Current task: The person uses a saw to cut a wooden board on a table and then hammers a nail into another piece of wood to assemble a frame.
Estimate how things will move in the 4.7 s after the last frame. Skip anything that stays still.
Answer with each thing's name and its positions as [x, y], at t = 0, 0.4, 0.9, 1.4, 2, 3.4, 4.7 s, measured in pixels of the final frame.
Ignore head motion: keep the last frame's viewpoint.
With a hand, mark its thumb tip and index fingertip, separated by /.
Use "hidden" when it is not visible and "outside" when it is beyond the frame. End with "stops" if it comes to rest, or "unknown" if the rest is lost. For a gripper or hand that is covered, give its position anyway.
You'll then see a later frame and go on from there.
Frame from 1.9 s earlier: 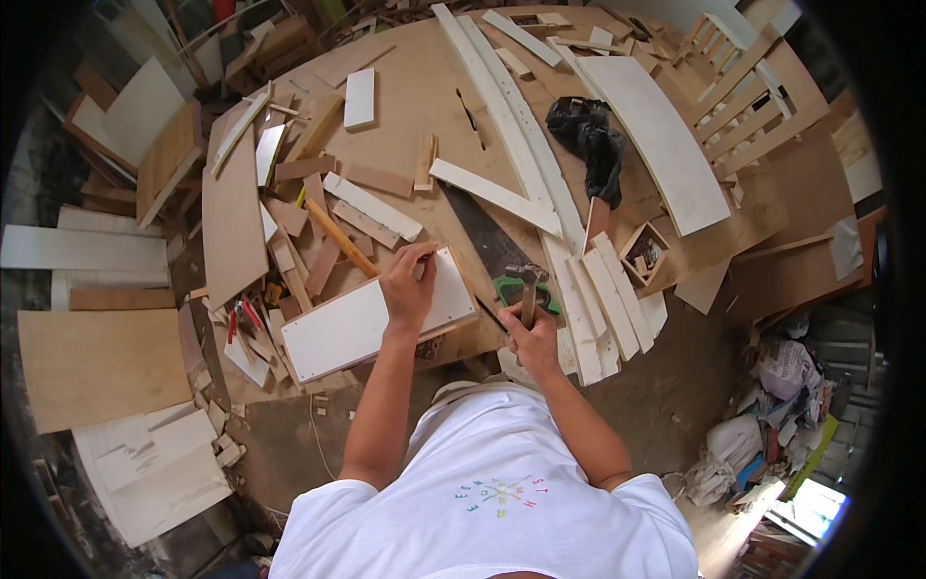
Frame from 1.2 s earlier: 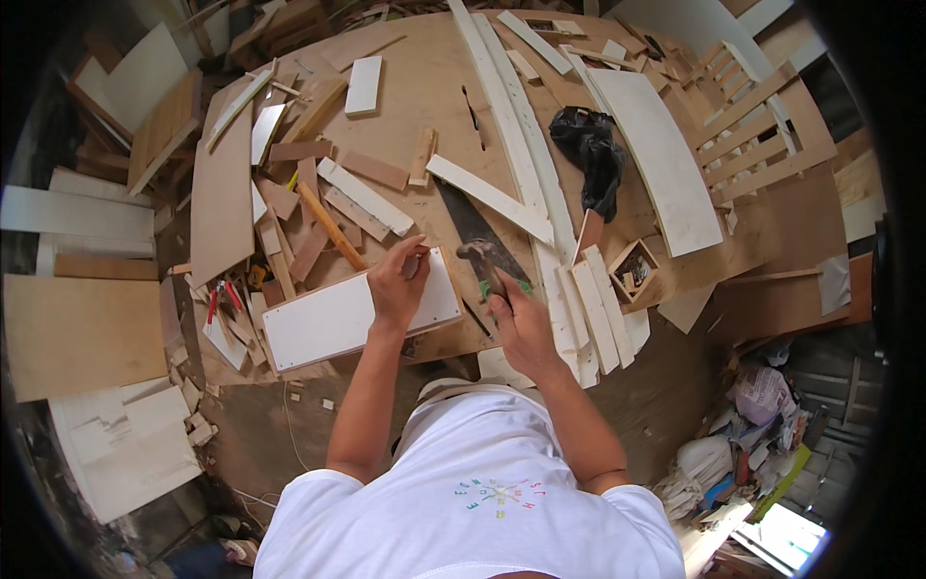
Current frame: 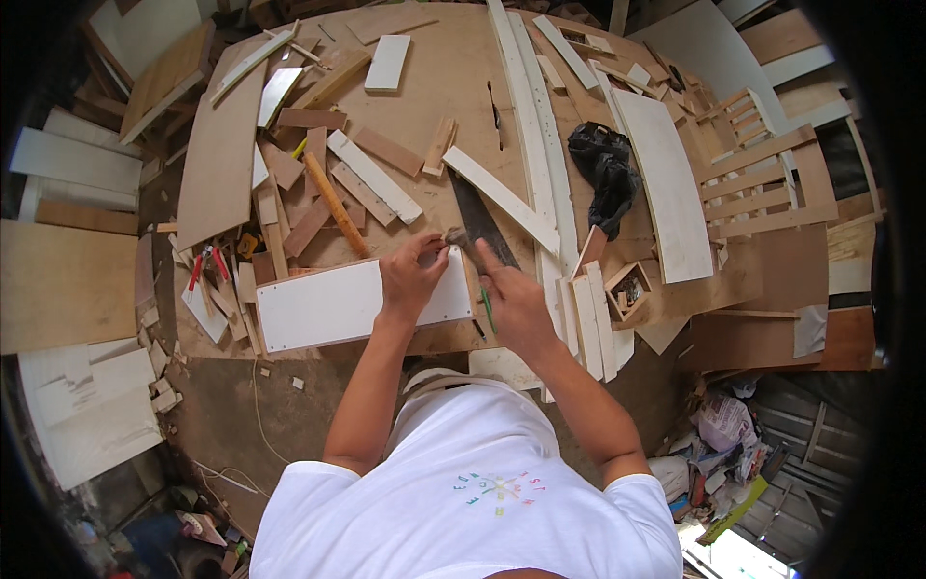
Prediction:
claw hammer with wooden handle: [470, 253] [485, 255] [484, 243] [470, 254] [476, 240] [486, 232] [479, 241]
left hand: [443, 251]/[436, 234] [424, 251]/[420, 232] [427, 254]/[423, 252] stops

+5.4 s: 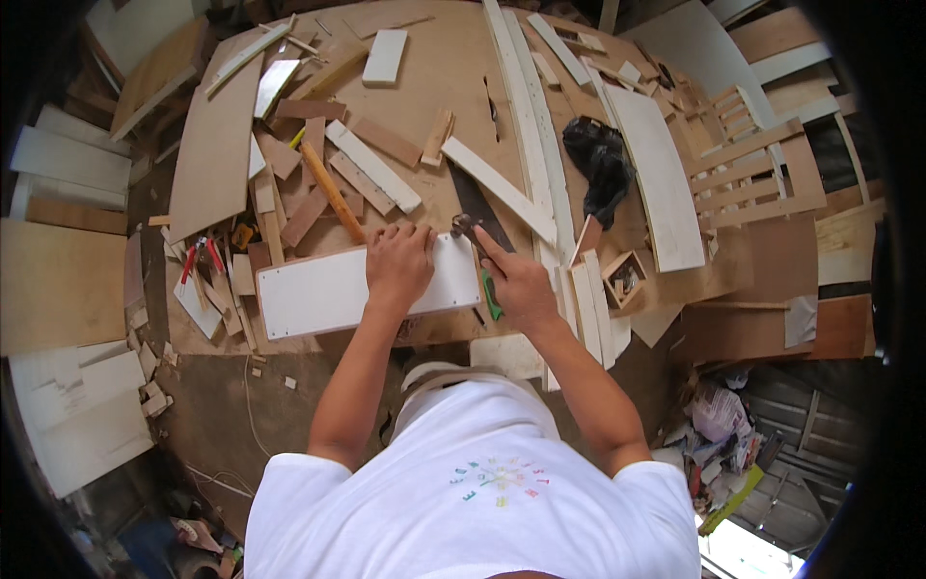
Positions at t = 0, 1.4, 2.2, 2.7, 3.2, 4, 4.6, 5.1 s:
claw hammer with wooden handle: [473, 240] [501, 271] [492, 296] [485, 324] [491, 315] [491, 284] [490, 295] [520, 230]
wooden frame with white panels: [366, 287] [368, 292] [358, 303] [377, 285] [376, 288] [372, 291] [374, 293] [385, 290]
left hand: [433, 236]/[428, 238] [397, 254]/[357, 260] [377, 287]/[334, 280] [410, 334]/[385, 316] [412, 346]/[392, 331] [432, 294]/[430, 288] [296, 305]/[274, 295] [322, 274]/[297, 245]
right hand: [492, 259]/[484, 219] [480, 281]/[479, 279] [478, 316]/[477, 295] [481, 323]/[475, 313] [480, 321]/[477, 321] [474, 295]/[479, 294] [467, 300]/[481, 307] [503, 237]/[518, 236]

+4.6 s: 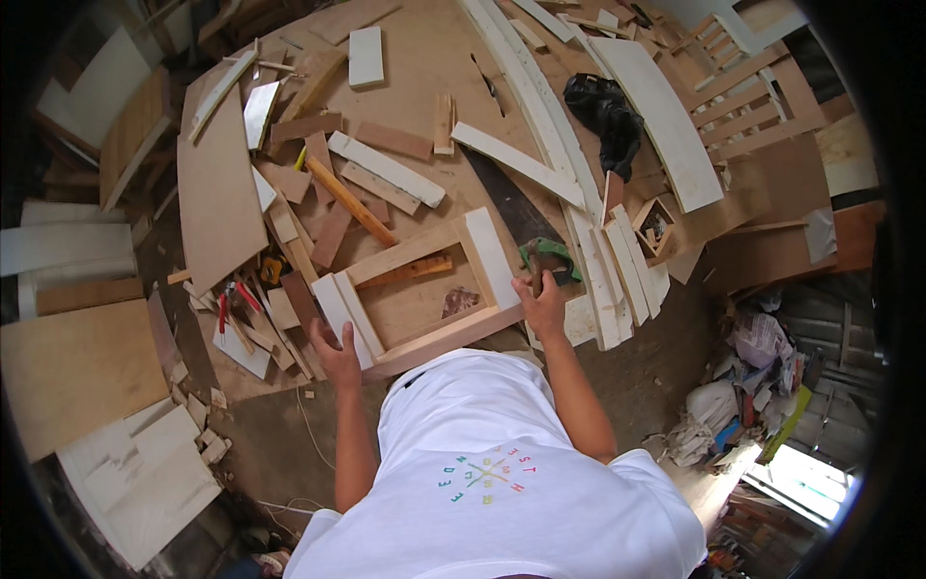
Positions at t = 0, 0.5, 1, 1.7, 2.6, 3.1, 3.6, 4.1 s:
claw hammer with wooden handle: [535, 271] [549, 200] [543, 168] [431, 250] [518, 224] stops
narrow white wooden board: [519, 162] [519, 162] [502, 154] [404, 264] [407, 256] stops
left hand: [346, 326]/[321, 320] [366, 289]/[334, 267] [370, 322]/[352, 304] [320, 300]/[313, 291] stops
right hand: [515, 280]/[529, 284] [535, 211]/[548, 207] [539, 189]/[544, 166] [453, 264]/[430, 238] [494, 236]/[504, 228] [493, 232]/[500, 225] [495, 234]/[500, 225] [504, 224]/[507, 217]

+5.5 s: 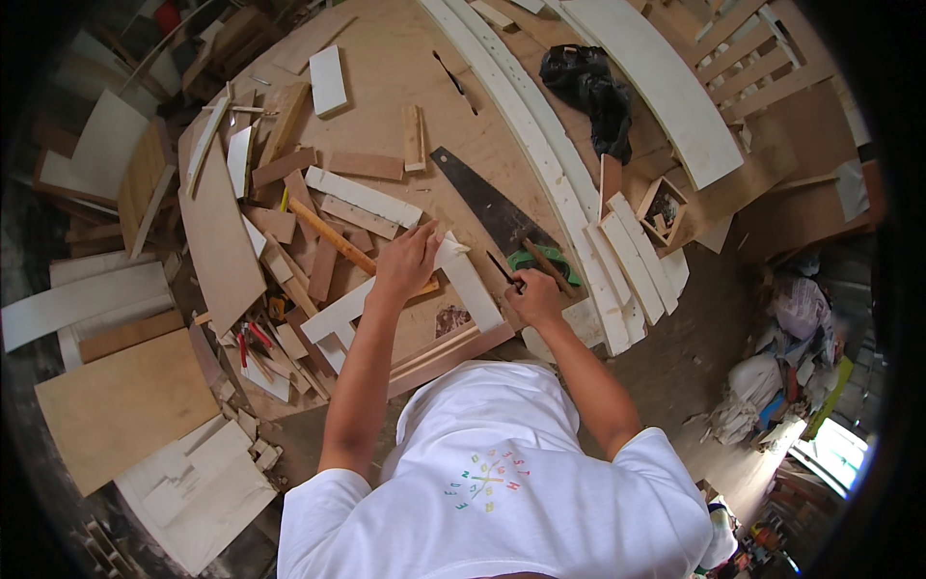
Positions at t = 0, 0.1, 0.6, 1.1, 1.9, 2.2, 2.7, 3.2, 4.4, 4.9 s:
narrow white wooden board: [373, 294] [374, 292] [375, 290] [376, 289] [376, 287] [376, 287] [377, 287] [376, 288] [380, 345] [435, 350]
black pen: [502, 269] [511, 266] [483, 259] [483, 259] [481, 253] [480, 256] [480, 251] [514, 269] [444, 310] [528, 289]
left hand: [442, 236]/[434, 223] [448, 228]/[441, 230] [454, 222]/[437, 242] [452, 222]/[437, 239] [451, 220]/[434, 241] [452, 221]/[434, 242] [452, 220]/[434, 243] [450, 221]/[433, 233] [369, 328]/[402, 314] [430, 327]/[445, 322]
right hand: [515, 285]/[515, 279] [515, 278]/[515, 273] [495, 272]/[485, 258] [492, 278]/[477, 260] [481, 263]/[475, 252] [479, 269]/[472, 256] [483, 264]/[475, 248] [512, 278]/[507, 266] [470, 303]/[468, 279] [524, 279]/[522, 260]

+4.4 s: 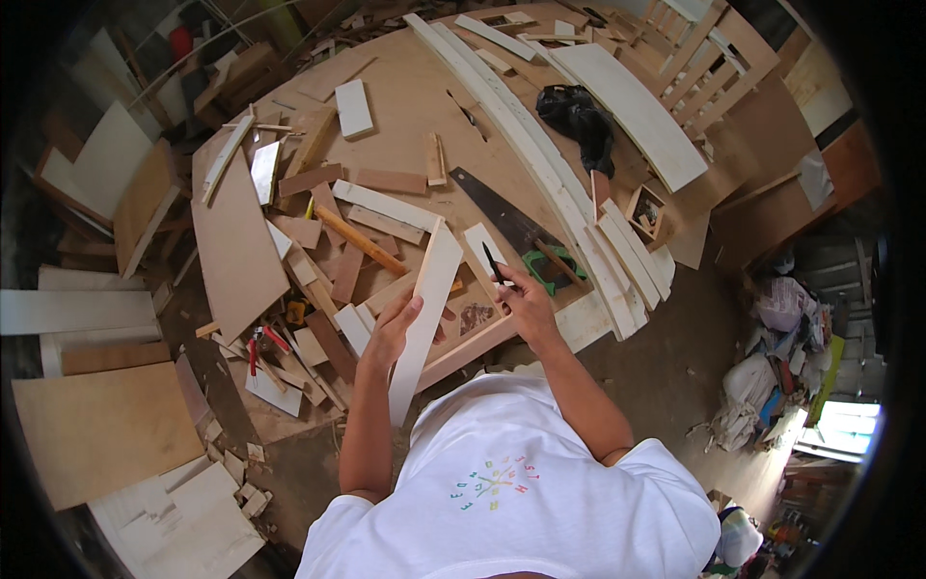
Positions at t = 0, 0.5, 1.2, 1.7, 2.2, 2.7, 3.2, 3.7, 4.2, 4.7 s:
claw hammer with wooden handle: [554, 259] [554, 259] [543, 249] [550, 234] [550, 234] [550, 234] [550, 234] [550, 234] hidden hidden
narrow white wooden board: [424, 318] [468, 335] [514, 344] [509, 339] [503, 337] [524, 337] [639, 322] [702, 319] [750, 248] [744, 178]
black pen: [493, 266] [546, 275] [540, 303] [540, 303] [540, 303] hidden hidden hidden hidden hidden
handsaw with green handle: [509, 224] [509, 224] [509, 224] [512, 228] [521, 227] [619, 264] [711, 296] [755, 317] [797, 245] [803, 209]
left hand: [418, 295]/[442, 292] [465, 309]/[474, 311] [507, 320]/[512, 318] [500, 312]/[505, 309] [511, 318]/[497, 309] [550, 336]/[525, 309] [647, 340]/[633, 311] [708, 332]/[698, 307] [758, 255]/[755, 234] [751, 186]/[751, 170]
right hand: [500, 284]/[496, 265] [535, 279]/[532, 263] [554, 264]/[555, 248] [550, 277]/[541, 264] [546, 277]/[547, 268] [625, 333]/[620, 337] [698, 369]/[692, 370] [748, 372]/[741, 373] [797, 293]/[790, 294] [804, 244]/[798, 244]

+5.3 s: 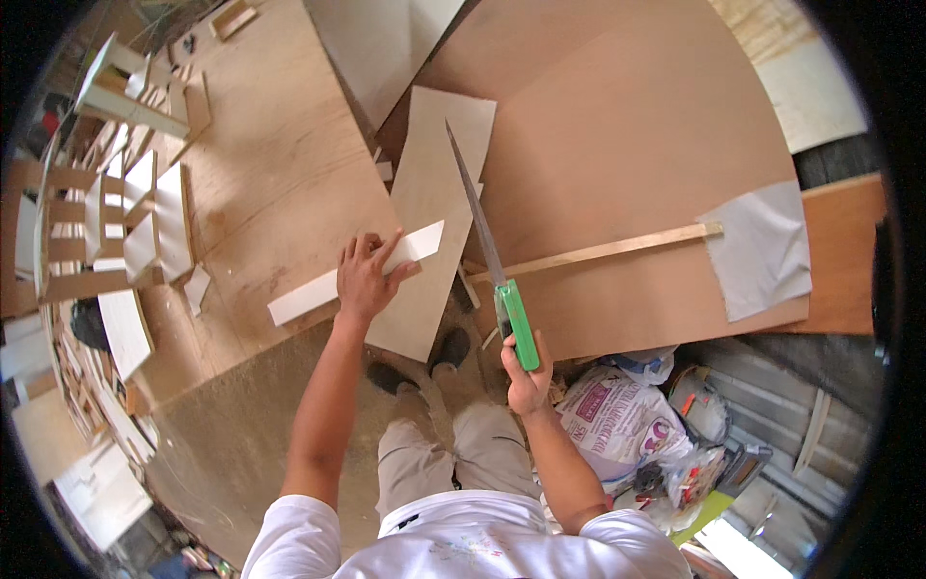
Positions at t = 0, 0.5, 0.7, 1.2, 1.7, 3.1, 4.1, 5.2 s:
handsaw with green handle: [491, 253] [457, 248] [459, 249] [458, 242] [454, 240] [444, 222] [478, 220] [456, 216]
left hand: [415, 265]/[400, 233] [409, 265]/[396, 235] [397, 246]/[378, 217] [391, 212]/[352, 196] [387, 217]/[352, 197] [385, 224]/[364, 196] [416, 272]/[407, 238] [387, 219]/[365, 200]
right hand: [515, 351]/[513, 348] [486, 324]/[485, 323] [489, 324]/[488, 326] [485, 316]/[486, 324] [478, 313]/[479, 310] [471, 280]/[474, 287] [493, 289]/[489, 307] [481, 286]/[482, 295]

